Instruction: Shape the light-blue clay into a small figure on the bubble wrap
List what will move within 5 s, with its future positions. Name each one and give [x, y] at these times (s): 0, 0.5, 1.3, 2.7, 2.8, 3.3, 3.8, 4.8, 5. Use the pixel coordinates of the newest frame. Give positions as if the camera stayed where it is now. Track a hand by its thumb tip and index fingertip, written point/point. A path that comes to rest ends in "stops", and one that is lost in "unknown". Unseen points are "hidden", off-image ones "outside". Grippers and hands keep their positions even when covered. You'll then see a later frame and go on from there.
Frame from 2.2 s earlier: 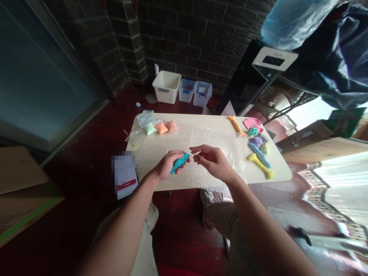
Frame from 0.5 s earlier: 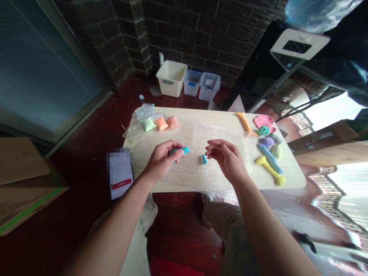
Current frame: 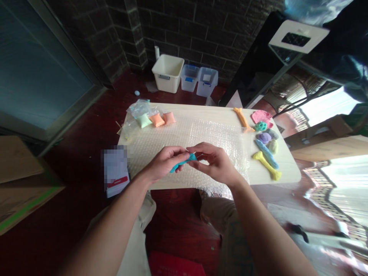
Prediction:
long light-blue clay piece: [182, 163] [182, 163] [179, 156] [182, 157] [183, 157] [183, 161] [184, 157] stops
left hand: [190, 155]/[190, 158] [191, 153]/[187, 158] [193, 159]/[187, 155] [192, 158]/[189, 163] [192, 159]/[188, 165] [188, 153]/[185, 167] [191, 159]/[190, 164] [193, 162]/[191, 158] [192, 158]/[190, 157]
right hand: [191, 163]/[187, 151] [191, 165]/[188, 159] [190, 157]/[189, 154] [194, 162]/[189, 156] [193, 163]/[189, 158] [192, 163]/[186, 157] [193, 162]/[190, 158] [192, 160]/[194, 158] [192, 160]/[191, 153]

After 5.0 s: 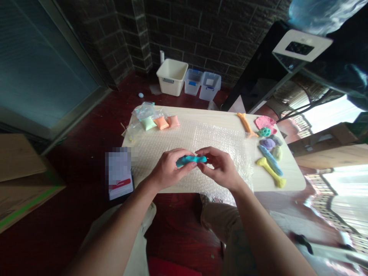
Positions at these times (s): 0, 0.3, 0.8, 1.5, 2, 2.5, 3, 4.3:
long light-blue clay piece: [187, 159] [186, 161] [185, 160] [178, 151] [187, 153] [188, 158] [184, 153] [179, 147]
small light-blue clay lump: [203, 159] [202, 162] [202, 162] [223, 153] [203, 156] [206, 161] [203, 150] hidden
thin wooden toothpick: hidden hidden hidden [213, 145] [211, 147] [208, 150] [206, 153] hidden
left hand: [196, 163]/[195, 161] [196, 162]/[193, 166] [195, 160]/[193, 165] [187, 151]/[185, 150] [194, 157]/[195, 150] [194, 160]/[195, 154] [193, 155]/[193, 150] [204, 152]/[202, 153]
right hand: [197, 165]/[196, 158] [197, 166]/[194, 162] [195, 166]/[193, 160] [217, 143]/[216, 144] [197, 159]/[195, 151] [198, 162]/[197, 162] [203, 154]/[202, 146] [201, 151]/[200, 153]

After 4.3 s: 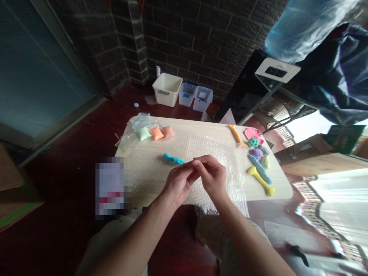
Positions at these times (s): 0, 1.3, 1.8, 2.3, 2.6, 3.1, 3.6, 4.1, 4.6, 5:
small ridged light-blue clay piece: [199, 170] [199, 170] [199, 170] [199, 170] [199, 170] [199, 169] [199, 168] [209, 154] [202, 157] [204, 155]
small light-blue clay lump: hidden [191, 159] [193, 161] [197, 164] [195, 163] [197, 163] [190, 160] [195, 163] stops
left hand: [198, 162]/[196, 164] [194, 159]/[194, 156] [195, 159]/[194, 159] [198, 162]/[202, 163] [196, 161]/[198, 163] [198, 162]/[200, 162] [193, 157]/[191, 157] [196, 164]/[196, 158] stops
right hand: [194, 161]/[193, 163] [190, 169]/[188, 154] [211, 154]/[208, 151] [198, 167]/[193, 161] [195, 171]/[191, 159] [197, 166]/[192, 161] [197, 169]/[201, 160] [206, 158]/[205, 153] [202, 163]/[200, 153] [204, 160]/[204, 151]

